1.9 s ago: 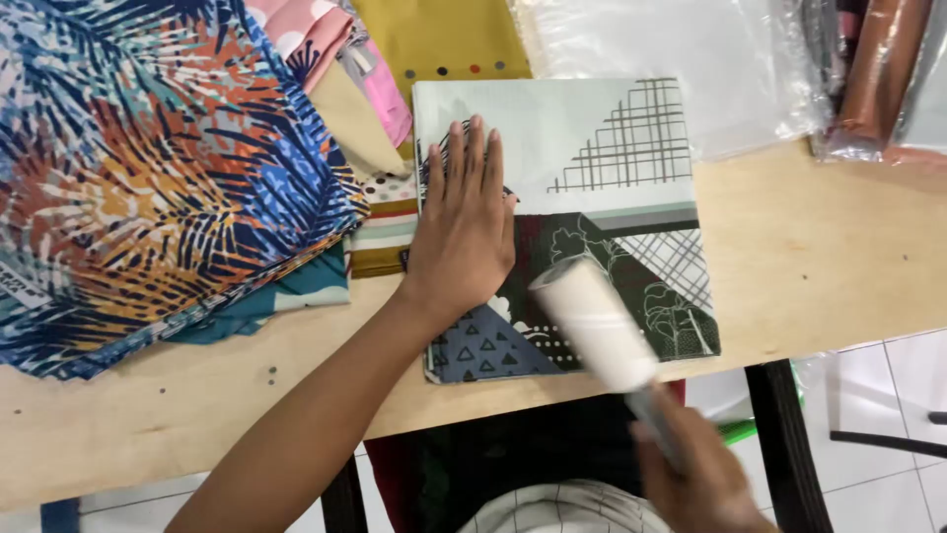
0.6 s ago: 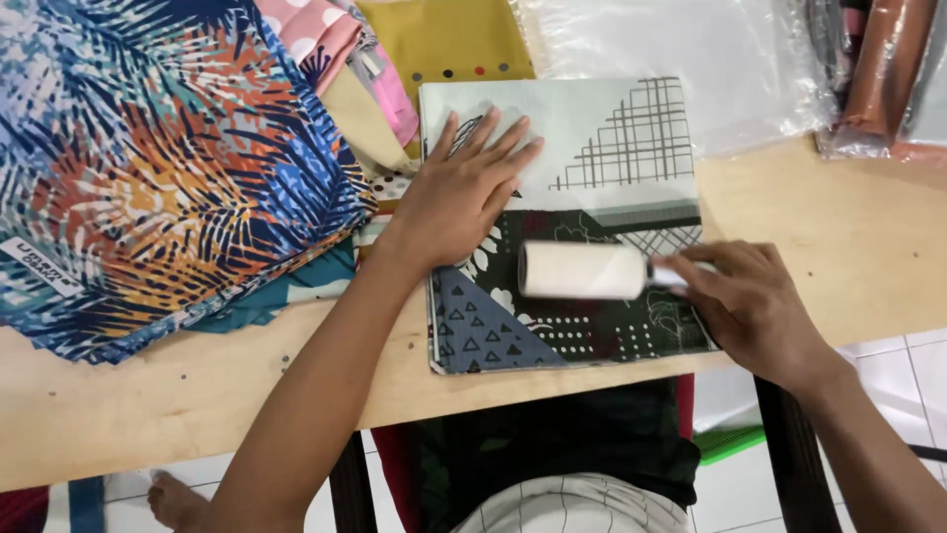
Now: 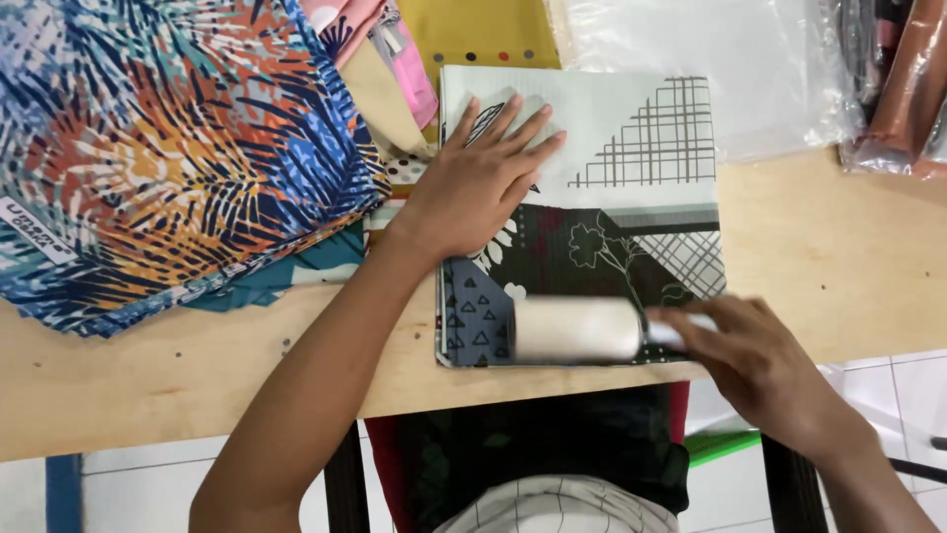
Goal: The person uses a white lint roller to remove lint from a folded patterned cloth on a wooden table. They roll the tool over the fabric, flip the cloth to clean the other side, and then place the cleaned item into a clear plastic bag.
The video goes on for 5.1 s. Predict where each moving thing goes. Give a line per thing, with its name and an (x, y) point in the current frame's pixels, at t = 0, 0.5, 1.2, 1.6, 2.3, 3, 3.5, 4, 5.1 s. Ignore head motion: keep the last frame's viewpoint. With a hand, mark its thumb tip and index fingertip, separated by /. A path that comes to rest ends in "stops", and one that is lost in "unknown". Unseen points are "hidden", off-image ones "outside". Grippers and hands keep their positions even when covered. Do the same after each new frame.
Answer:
white lint roller: (596, 329) (672, 341) (718, 302) (739, 313) (652, 379) (687, 405) (708, 316) (707, 320) (641, 53)
left hand: (538, 176)/(564, 135) (536, 173)/(562, 130) (534, 171)/(563, 128) (535, 172)/(565, 128) (535, 172)/(562, 128) (535, 170)/(565, 129) (541, 170)/(567, 128) (540, 169)/(568, 130) (485, 110)/(497, 57)
right hand: (693, 350)/(657, 315) (757, 369)/(734, 324) (804, 342)/(794, 294) (829, 356)/(812, 307) (750, 386)/(709, 337) (776, 371)/(740, 351) (783, 334)/(776, 293) (789, 333)/(772, 300) (704, 112)/(713, 77)

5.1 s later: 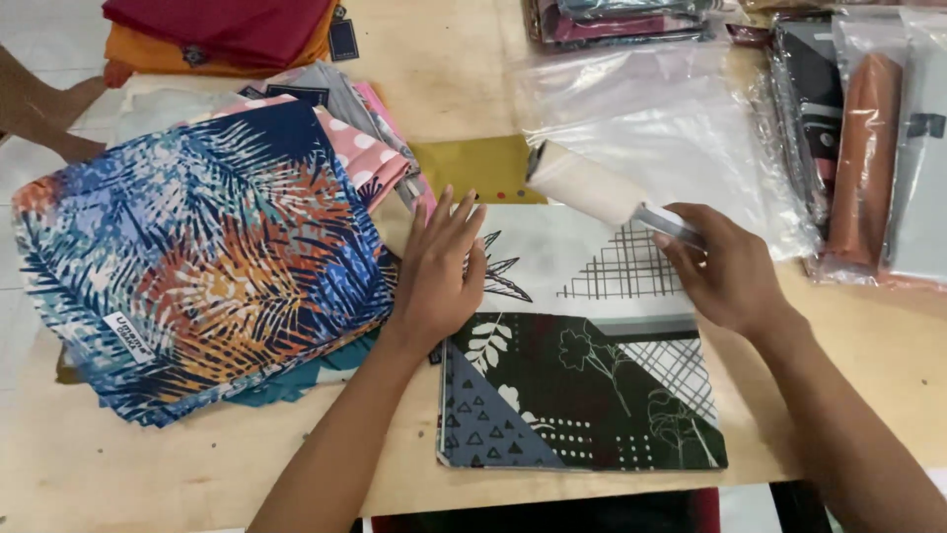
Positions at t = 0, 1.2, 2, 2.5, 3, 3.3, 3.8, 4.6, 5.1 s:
white lint roller: (607, 197) (648, 232) (587, 299) (566, 322) (570, 347) (617, 385) (636, 329) (662, 342) (632, 283)
right hand: (662, 241)/(668, 213) (719, 216)/(722, 277) (659, 261)/(669, 308) (631, 278)/(635, 304) (629, 280)/(667, 319) (648, 301)/(695, 323) (713, 273)/(707, 293) (723, 269)/(711, 291) (727, 250)/(705, 276)

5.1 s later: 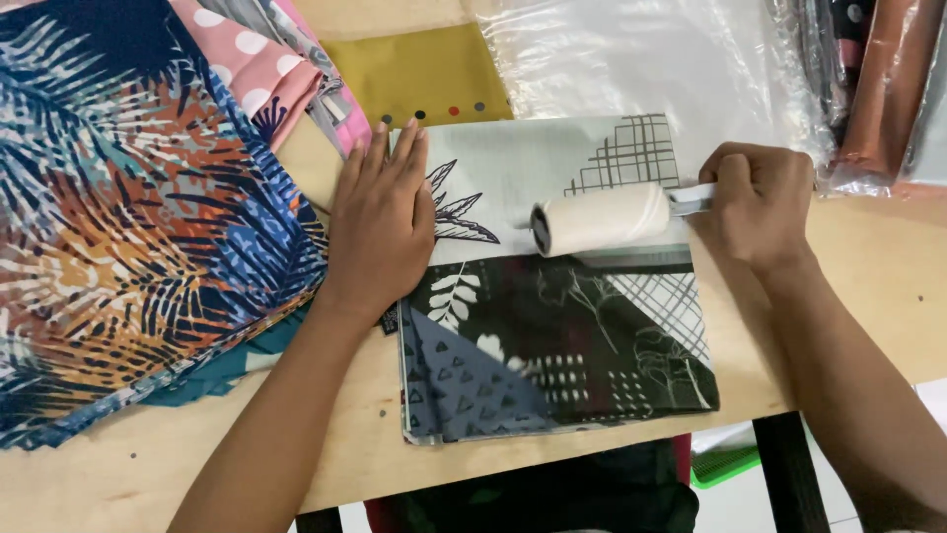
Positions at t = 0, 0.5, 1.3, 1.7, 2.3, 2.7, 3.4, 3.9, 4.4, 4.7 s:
white lint roller: (618, 215) (622, 308) (635, 379) (696, 381) (678, 335) (616, 396) (637, 458) (682, 375) outside (400, 60)
left hand: (428, 186)/(425, 132) (426, 183)/(424, 130) (521, 284)/(505, 202) (526, 295)/(505, 207) (533, 315)/(566, 258) (528, 296)/(552, 239) (531, 295)/(556, 238) (526, 296)/(549, 236) (524, 299)/(543, 245) (496, 288)/(528, 245)
right hand: (734, 169)/(704, 202) (707, 215)/(690, 243) (701, 463)/(724, 419) (731, 481)/(749, 447) (741, 411)/(758, 380) (685, 452)/(672, 451) (712, 493)/(733, 450) (756, 418)/(769, 383) (493, 50)/(507, 34) (470, 96)/(472, 64)

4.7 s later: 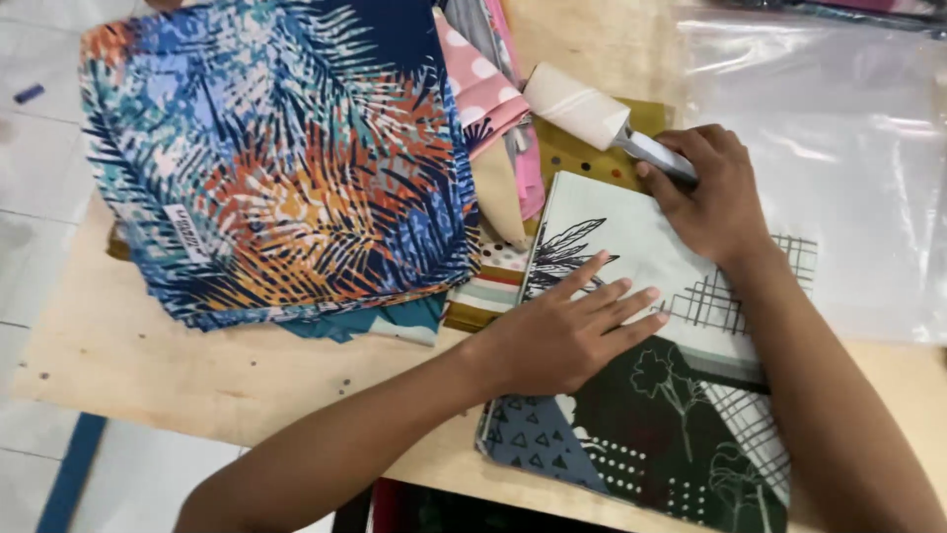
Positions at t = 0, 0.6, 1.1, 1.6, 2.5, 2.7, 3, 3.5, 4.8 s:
white lint roller: (599, 120) (716, 211) stops
left hand: (616, 345)/(662, 319) (741, 459)/(733, 455) outside outside outside outside (556, 528)/(584, 499) (477, 460)/(517, 461) (520, 471)/(499, 459)
right hand: (644, 169)/(655, 141) (864, 184)/(858, 165) (825, 232)/(815, 222) (823, 246)/(824, 246) (801, 244)/(809, 241) (809, 225)/(817, 221) (819, 503)/(836, 463) outside outside/(770, 527)

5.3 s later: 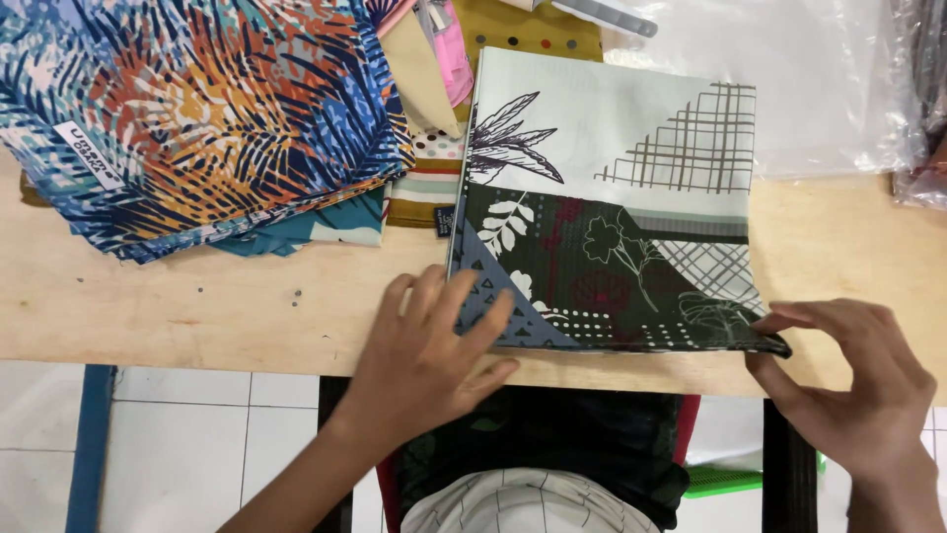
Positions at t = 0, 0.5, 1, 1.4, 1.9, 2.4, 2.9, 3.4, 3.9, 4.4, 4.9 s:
white lint roller: (599, 13) (599, 13) (599, 13) (599, 13) (599, 13) (599, 13) outside (681, 145) (677, 166) (681, 173) (657, 165)
folded green and white patterned cloth: (607, 210) (614, 202) (625, 176) (624, 149) (618, 142) stops
left hand: (520, 360)/(502, 296) (519, 331)/(526, 304) (505, 220)/(518, 191) (534, 76)/(539, 55) (533, 43)/(523, 34) (567, 129)/(571, 54) (555, 145)/(559, 46) (553, 144)/(548, 56) stops
right hand: (762, 338)/(782, 309) (764, 316)/(785, 297) (789, 241)/(799, 233) (753, 113)/(757, 101) (759, 97)/(756, 89) (718, 48)/(722, 18) outside (688, 278)/(714, 221) (678, 292)/(702, 243) (697, 297)/(720, 249) (688, 291)/(701, 243)

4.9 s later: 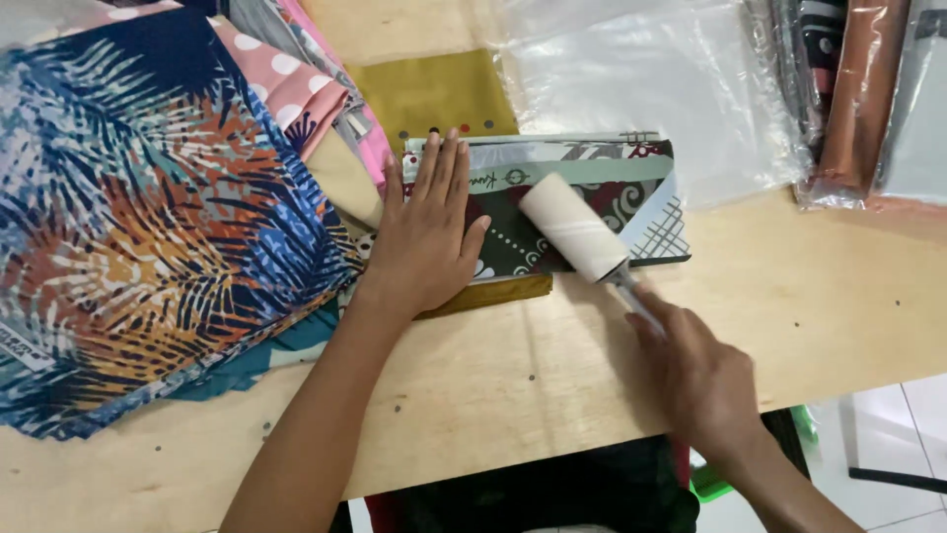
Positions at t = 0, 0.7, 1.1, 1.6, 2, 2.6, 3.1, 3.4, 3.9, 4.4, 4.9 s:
white lint roller: (586, 243) (737, 166) (567, 214) (364, 190) (533, 205) (398, 196) (388, 201) (516, 226) (454, 219) (350, 203) (420, 52)
left hand: (487, 217)/(466, 143) (632, 296)/(586, 231) (558, 316)/(510, 292) (389, 271)/(351, 277) (514, 278)/(486, 270) (415, 278)/(377, 285) (398, 277)/(370, 289) (502, 305)/(464, 300) (455, 309)/(425, 321) (371, 297)/(340, 321) (412, 117)/(387, 119)
right hand: (645, 334)/(645, 289) (743, 315)/(771, 241) (697, 196)/(685, 146) (627, 182)/(633, 130) (625, 184)/(630, 130) (625, 182)/(629, 130) (625, 181)/(628, 128) (623, 180)/(628, 128) (629, 183)/(627, 129) (666, 153)/(677, 108) (679, 163)/(676, 154)

